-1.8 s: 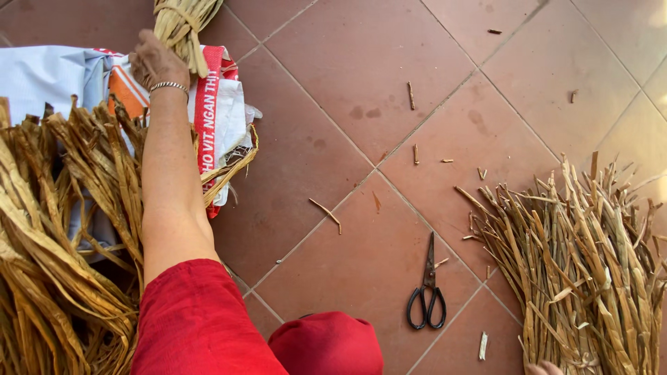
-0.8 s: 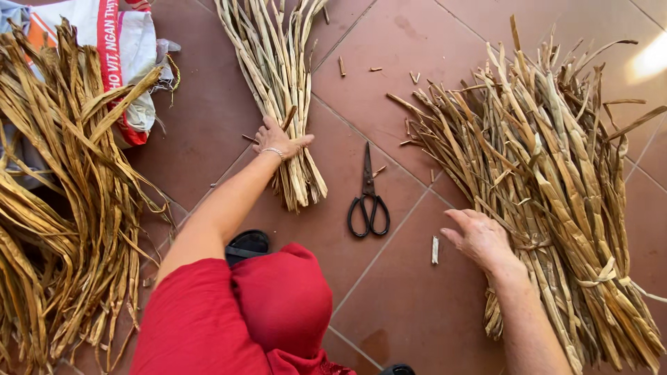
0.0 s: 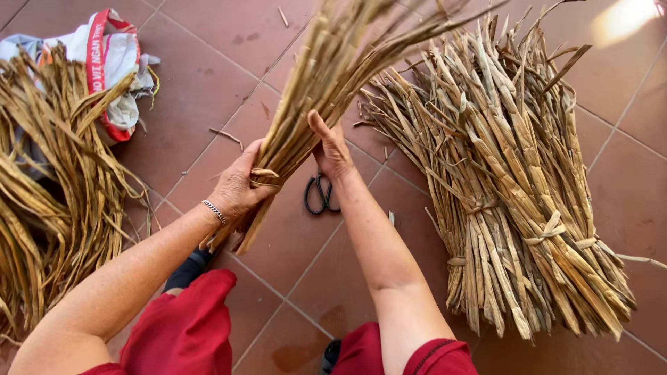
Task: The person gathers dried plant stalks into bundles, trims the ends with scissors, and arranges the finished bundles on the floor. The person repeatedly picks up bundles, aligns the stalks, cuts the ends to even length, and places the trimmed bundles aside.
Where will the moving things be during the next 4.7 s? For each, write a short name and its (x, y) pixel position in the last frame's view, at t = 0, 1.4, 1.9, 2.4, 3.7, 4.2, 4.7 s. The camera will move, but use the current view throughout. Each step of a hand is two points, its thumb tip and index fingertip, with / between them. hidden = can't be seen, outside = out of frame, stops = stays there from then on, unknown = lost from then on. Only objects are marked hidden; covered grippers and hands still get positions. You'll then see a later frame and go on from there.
tied bundle of dried stalks: (318, 94) (203, 162) (211, 164) (219, 168) (178, 174) (150, 182) (142, 193)
black scissors: (322, 182) (322, 182) (322, 182) (322, 182) (359, 163) (339, 156) (243, 186)
left hand: (278, 192)/(267, 140) (213, 186)/(189, 152) (213, 213)/(194, 135) (231, 228)/(225, 180) (207, 211)/(202, 200) (185, 209)/(179, 200) (178, 213)/(172, 204)
right hand: (313, 120)/(316, 100) (223, 195)/(217, 167) (225, 220)/(218, 192) (218, 201)/(221, 191) (361, 194)/(371, 168) (326, 165)/(336, 164) (238, 204)/(245, 184)

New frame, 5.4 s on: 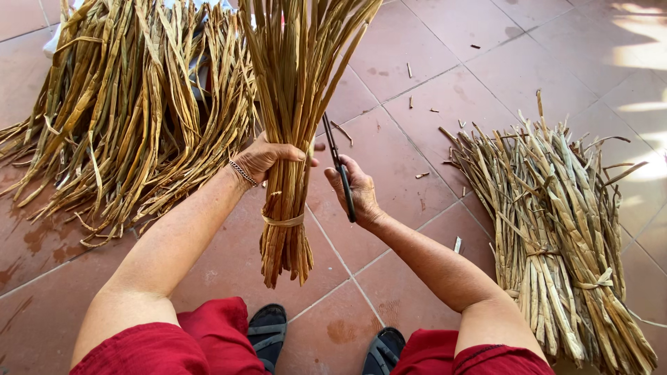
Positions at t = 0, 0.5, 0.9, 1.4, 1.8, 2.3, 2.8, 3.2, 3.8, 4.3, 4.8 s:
tied bundle of dried stalks: (290, 115) (267, 108) (266, 107) (285, 114) (289, 121) (294, 122) (302, 122) (301, 118) stops
black scissors: (338, 165) (346, 162) (348, 162) (372, 166) (414, 137) (417, 134) (410, 128) (403, 130) (390, 135) (399, 125) (406, 129)
left hand: (299, 155)/(307, 138) (275, 147)/(285, 133) (274, 149)/(285, 135) (287, 156)/(289, 146) (288, 158)/(290, 146) (290, 160)/(290, 150) (298, 158)/(298, 149) stops
right hand: (329, 170)/(338, 159) (350, 162)/(335, 160) (350, 162)/(341, 153) (369, 167)/(361, 169) (409, 143)/(401, 133) (408, 137)/(399, 141) (403, 135)/(397, 128) (392, 138)/(393, 127) (380, 149)/(385, 133) (393, 136)/(389, 122) (392, 138)/(390, 136)

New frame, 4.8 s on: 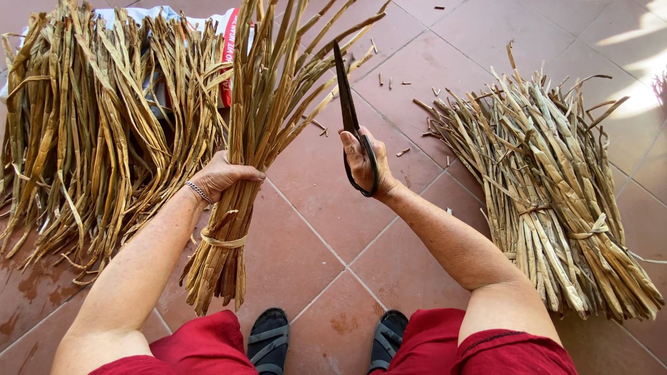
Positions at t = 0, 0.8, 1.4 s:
black scissors: (351, 125) (366, 109) (387, 87)
right hand: (344, 136)/(344, 132) (364, 112)/(355, 116) (388, 90)/(372, 100)

